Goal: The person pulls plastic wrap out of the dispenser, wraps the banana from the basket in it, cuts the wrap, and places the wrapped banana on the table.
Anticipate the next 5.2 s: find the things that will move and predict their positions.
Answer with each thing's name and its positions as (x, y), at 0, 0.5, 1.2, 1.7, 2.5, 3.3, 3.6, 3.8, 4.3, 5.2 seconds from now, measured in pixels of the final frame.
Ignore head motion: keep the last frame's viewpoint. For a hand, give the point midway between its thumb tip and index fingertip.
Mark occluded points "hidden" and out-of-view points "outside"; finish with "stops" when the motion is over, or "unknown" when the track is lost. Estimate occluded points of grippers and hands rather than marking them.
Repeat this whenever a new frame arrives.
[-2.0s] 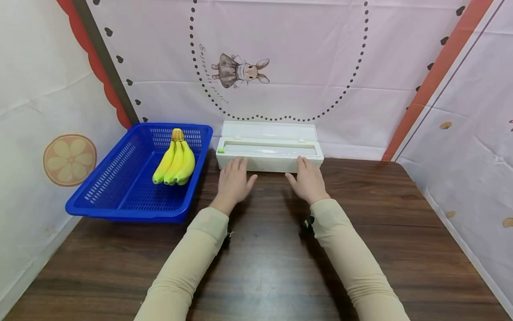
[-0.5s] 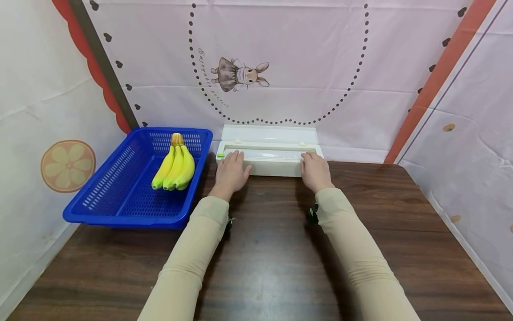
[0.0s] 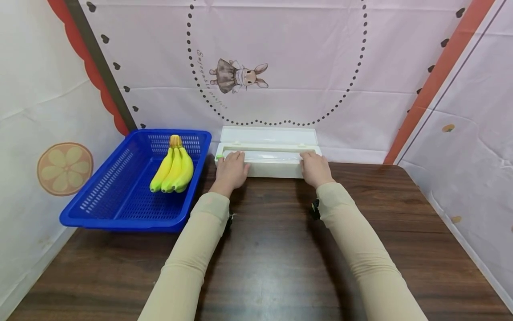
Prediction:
left hand: (243, 157) (241, 158) (236, 161) (235, 159) (234, 158) (233, 156) (233, 156) (233, 155) stops

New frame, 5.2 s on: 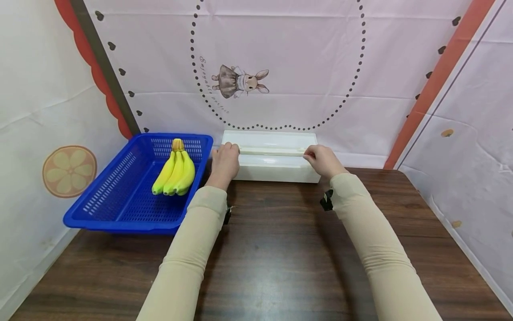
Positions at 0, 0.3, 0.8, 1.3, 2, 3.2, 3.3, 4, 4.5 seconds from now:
left hand: (233, 154) (233, 153) (232, 152) (232, 151) (232, 150) (231, 148) (231, 148) (232, 144) (233, 143)
right hand: (301, 157) (302, 155) (303, 154) (303, 152) (304, 150) (305, 148) stops

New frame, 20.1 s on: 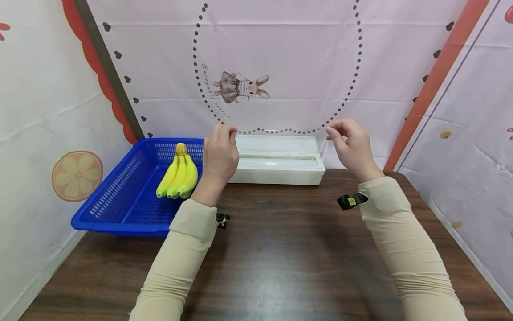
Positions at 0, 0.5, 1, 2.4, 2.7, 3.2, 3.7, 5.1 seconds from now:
right hand: (326, 129) (327, 129) (329, 128) (332, 127) (332, 127) (333, 126) (334, 127) (338, 130)

